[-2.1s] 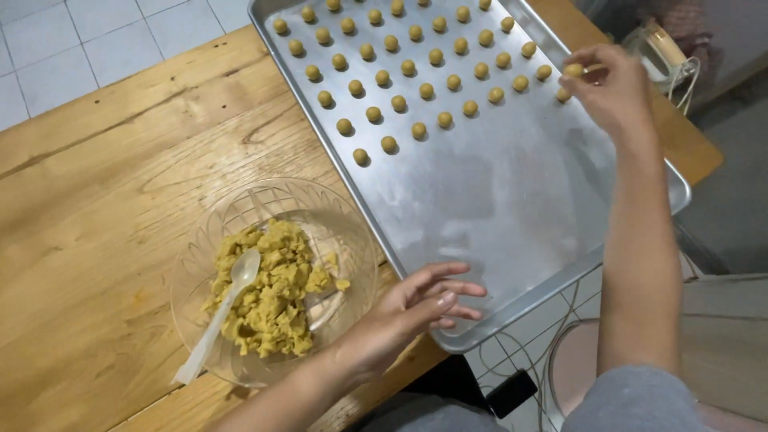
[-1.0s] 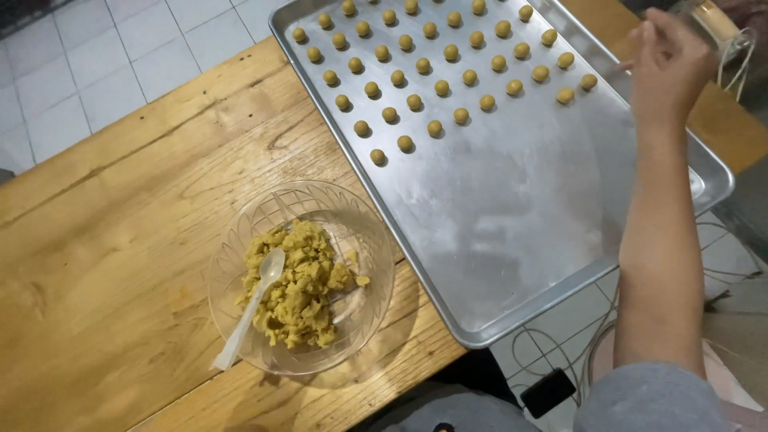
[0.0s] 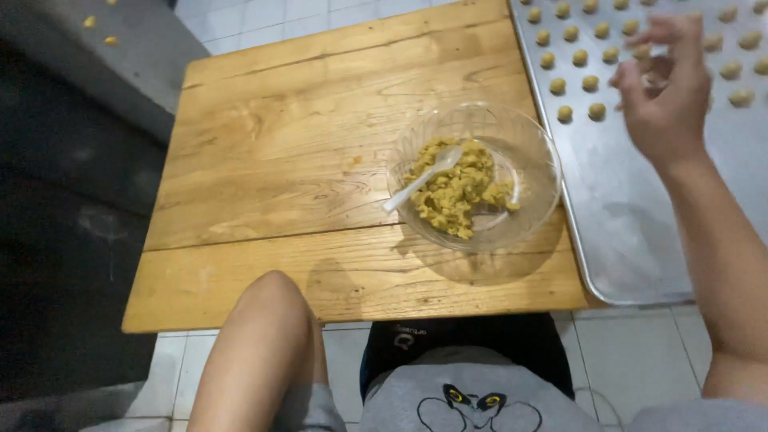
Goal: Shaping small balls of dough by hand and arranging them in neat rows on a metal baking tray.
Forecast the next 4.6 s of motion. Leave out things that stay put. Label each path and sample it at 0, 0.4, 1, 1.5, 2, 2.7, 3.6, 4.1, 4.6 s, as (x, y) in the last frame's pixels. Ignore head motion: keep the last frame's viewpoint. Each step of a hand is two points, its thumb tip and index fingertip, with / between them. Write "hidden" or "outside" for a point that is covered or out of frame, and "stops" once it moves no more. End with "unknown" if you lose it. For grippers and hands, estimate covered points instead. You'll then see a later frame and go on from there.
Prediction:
white plastic spoon: (422, 179) (435, 171) (449, 179) (462, 181) (461, 185) (466, 187) (467, 186) (473, 193) (466, 177)
right hand: (619, 68)/(632, 38) (505, 206)/(498, 184) (505, 183)/(495, 148) (494, 185)/(485, 151) (491, 189)/(477, 170) (491, 188)/(475, 164) (499, 181)/(482, 150) (503, 169)/(495, 168) (505, 157)/(501, 136)

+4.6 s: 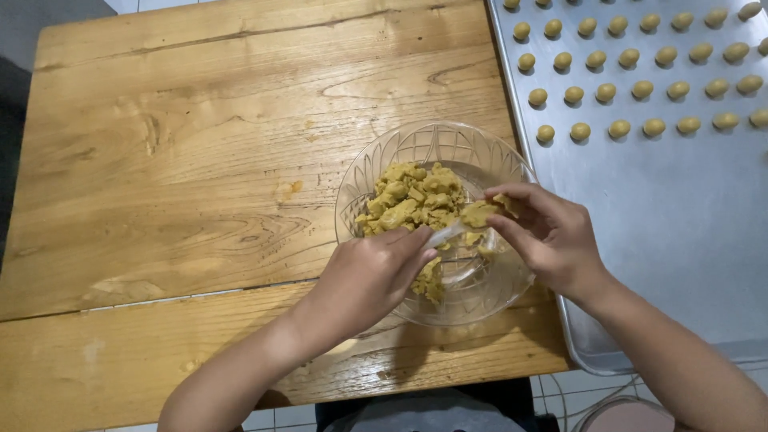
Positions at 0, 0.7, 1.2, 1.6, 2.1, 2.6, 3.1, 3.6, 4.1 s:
white plastic spoon: (443, 236) (437, 234) (441, 239) (442, 248) (448, 253) (447, 241) (434, 233) (431, 237) (441, 234)
spoonful of yellow dough: (479, 214) (477, 218) (483, 218) (478, 227) (488, 233) (501, 216) (484, 205) stops
left hand: (428, 256)/(433, 240) (419, 254)/(424, 234) (424, 256)/(431, 238) (431, 260)/(439, 243) (435, 267)/(444, 248) (431, 258)/(439, 238) (422, 249)/(428, 224) stops
right hand: (492, 217)/(488, 187) (500, 205)/(474, 203) (466, 248)/(459, 217) (471, 245)/(465, 235) (478, 249)/(472, 251) (466, 264)/(473, 281) (479, 254)/(473, 259) (487, 249)/(471, 244) (487, 243)/(500, 173)

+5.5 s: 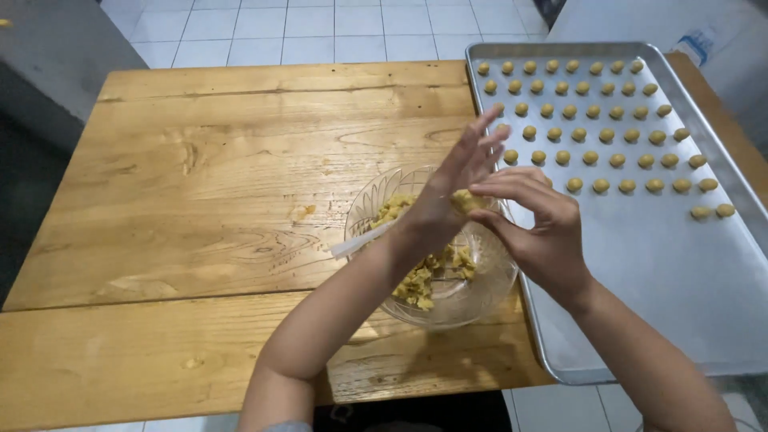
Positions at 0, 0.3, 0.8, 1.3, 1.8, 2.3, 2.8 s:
left hand: (468, 135)/(494, 109) (467, 124)/(498, 103) (428, 128)/(453, 108) (422, 150)/(462, 95) (432, 154)/(446, 96) (417, 140)/(457, 96) (404, 184)/(516, 119)
right hand: (468, 217)/(470, 192) (452, 202)/(459, 187) (396, 194)/(389, 91) (413, 219)/(389, 131) (403, 229)/(371, 152) (405, 251)/(367, 173) (418, 237)/(373, 154)

